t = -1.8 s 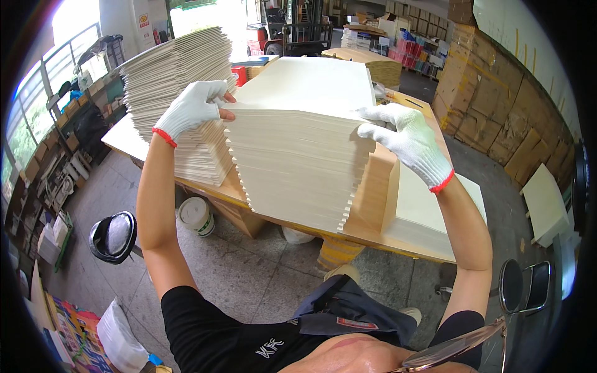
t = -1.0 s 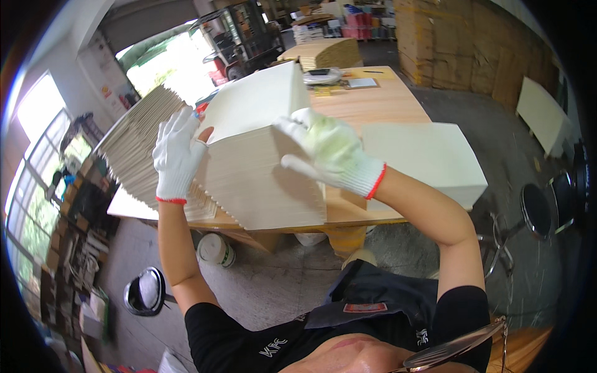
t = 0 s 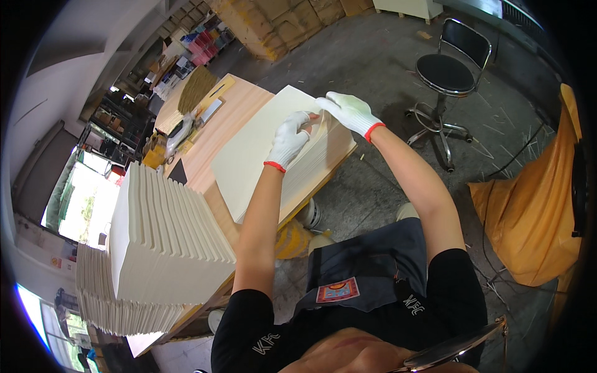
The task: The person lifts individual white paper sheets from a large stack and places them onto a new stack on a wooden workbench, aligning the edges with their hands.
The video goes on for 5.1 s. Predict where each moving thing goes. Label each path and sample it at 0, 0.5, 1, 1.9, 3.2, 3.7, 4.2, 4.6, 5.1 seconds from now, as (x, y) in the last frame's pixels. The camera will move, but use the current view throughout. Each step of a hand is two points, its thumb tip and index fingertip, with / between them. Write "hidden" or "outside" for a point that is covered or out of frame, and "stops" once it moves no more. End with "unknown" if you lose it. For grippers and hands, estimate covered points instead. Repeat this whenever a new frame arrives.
left hand: (308, 129)/(314, 118) (317, 133)/(316, 117) (319, 133)/(318, 118) (316, 127)/(316, 116) (316, 131)/(317, 119) (314, 128)/(314, 116) (318, 132)/(317, 121) (320, 135)/(318, 125) (314, 127)/(317, 120)

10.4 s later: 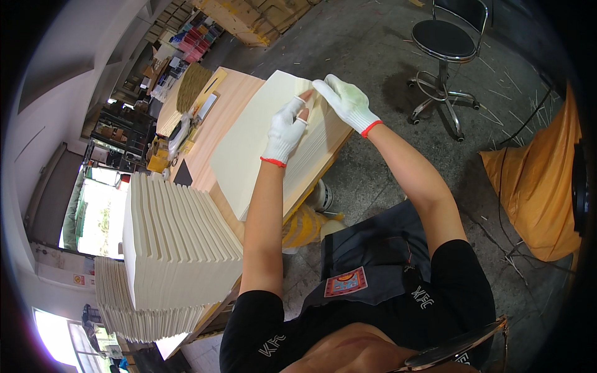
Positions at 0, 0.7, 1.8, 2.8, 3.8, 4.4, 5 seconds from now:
bundle of white paper sheets: (263, 141) (266, 139) (262, 141) (161, 173) (138, 168) (105, 166) (132, 241)
left hand: (309, 111)/(311, 101) (315, 114)/(313, 103) (309, 122)/(311, 93) (153, 181)/(146, 177) (133, 191)/(120, 190) (83, 251)/(70, 241) (137, 289)/(131, 282)
right hand: (319, 84)/(329, 91) (320, 84)/(331, 91) (321, 101)/(328, 93) (289, 171)/(284, 130) (218, 206)/(205, 168) (105, 154)/(105, 117) (127, 220)/(141, 199)

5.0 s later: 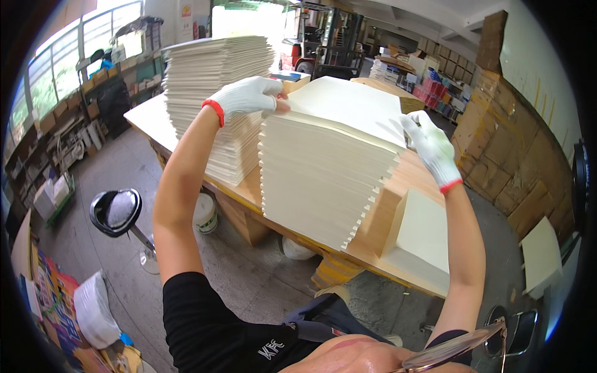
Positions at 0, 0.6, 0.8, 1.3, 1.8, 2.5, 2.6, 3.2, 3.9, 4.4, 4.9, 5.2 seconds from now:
bundle of white paper sheets: (343, 108) (339, 108) (341, 109) (340, 107) (372, 115) stops
left hand: (280, 111)/(278, 97) (268, 122)/(271, 104) (269, 120)/(273, 104) (266, 121)/(271, 105) (340, 148)/(361, 130) (453, 259)/(459, 257) (454, 259)/(461, 258) (456, 268)/(464, 261) (458, 267)/(465, 262) (457, 272)/(463, 266) stops
right hand: (397, 121)/(404, 133) (387, 152)/(386, 135) (389, 154)/(385, 136) (388, 154)/(382, 139) (407, 223)/(418, 199) (469, 266)/(474, 271) (473, 263)/(471, 270) stops

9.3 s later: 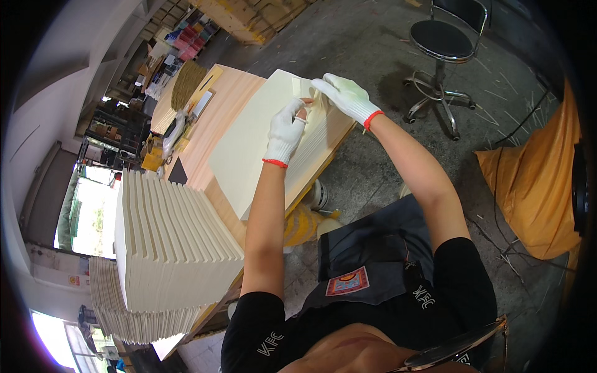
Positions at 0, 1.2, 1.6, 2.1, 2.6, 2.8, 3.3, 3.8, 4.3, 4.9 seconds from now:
left hand: (303, 111)/(309, 102) (314, 117)/(311, 105) (307, 111)/(309, 99) (314, 116)/(311, 102) (312, 115)/(309, 103) (313, 116)/(310, 102) (313, 117)/(310, 104) (313, 116)/(311, 104) (310, 114)/(312, 103) (316, 117)/(313, 105)

